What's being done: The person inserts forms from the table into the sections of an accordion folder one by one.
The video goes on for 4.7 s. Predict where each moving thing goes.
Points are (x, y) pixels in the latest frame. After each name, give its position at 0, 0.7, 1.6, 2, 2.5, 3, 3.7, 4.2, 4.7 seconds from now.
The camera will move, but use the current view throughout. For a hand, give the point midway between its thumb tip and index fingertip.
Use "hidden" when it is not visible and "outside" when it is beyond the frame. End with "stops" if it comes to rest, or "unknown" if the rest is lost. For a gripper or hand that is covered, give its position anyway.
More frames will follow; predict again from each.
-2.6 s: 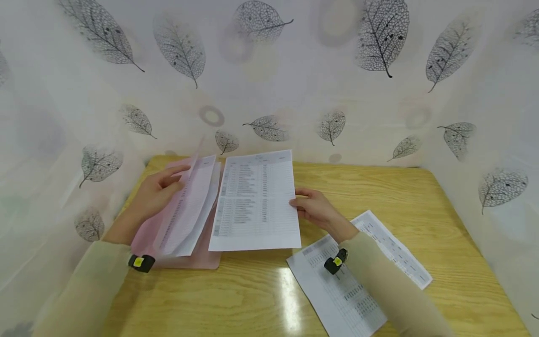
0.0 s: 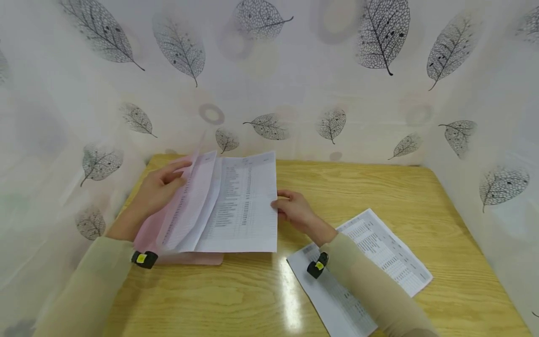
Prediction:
white printed form: (237, 202) (239, 205) (222, 204) (220, 204) (221, 205) (220, 206) stops
right hand: (271, 199) (268, 204) (251, 205) (245, 205) (235, 206) (226, 210) (230, 205) (223, 209) (219, 209)

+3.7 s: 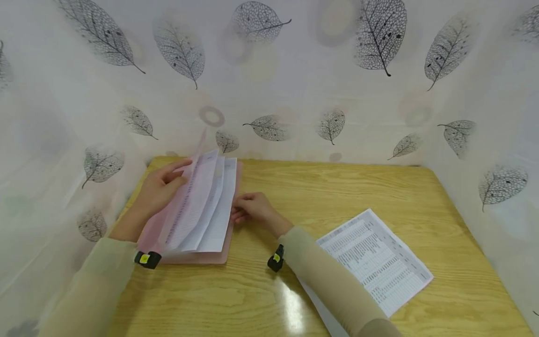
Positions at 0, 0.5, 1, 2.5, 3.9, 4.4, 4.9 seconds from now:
right hand: (230, 205) (223, 210) (219, 210) (268, 199) (395, 219) (415, 240) (425, 253)

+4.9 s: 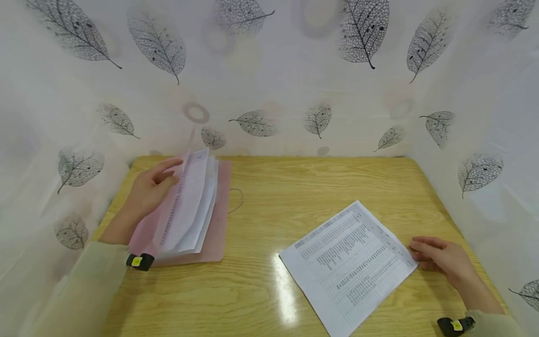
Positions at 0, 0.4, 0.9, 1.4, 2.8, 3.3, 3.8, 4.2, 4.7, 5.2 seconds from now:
white printed form: (348, 264) (348, 264) (345, 263) (345, 264) (318, 254) (316, 253) (320, 248) (314, 247) (296, 227) (278, 209)
right hand: (410, 242) (409, 245) (406, 246) (399, 253) (380, 222) (366, 219) (358, 215) (348, 219) (330, 202) (315, 191)

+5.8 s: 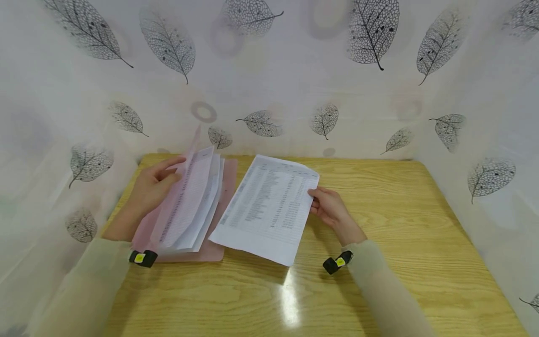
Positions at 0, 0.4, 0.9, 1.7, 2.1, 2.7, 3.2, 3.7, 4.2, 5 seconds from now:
white printed form: (269, 206) (258, 207) (259, 206) (241, 212) (237, 205) (225, 208) (221, 209) (218, 208) (220, 209) (215, 206)
right hand: (306, 190) (294, 187) (294, 183) (273, 182) (267, 177) (248, 179) (237, 181) (232, 180) (235, 198) (223, 197)

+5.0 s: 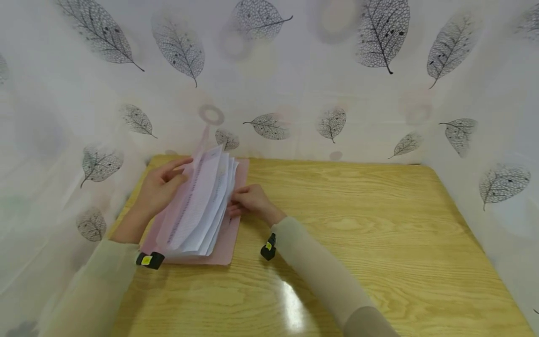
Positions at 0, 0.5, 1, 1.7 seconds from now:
pink accordion folder: (188, 211) (192, 211) (200, 211) (201, 210)
left hand: (187, 165) (193, 167) (209, 177) (230, 189)
right hand: (230, 198) (235, 196) (251, 189) (278, 177)

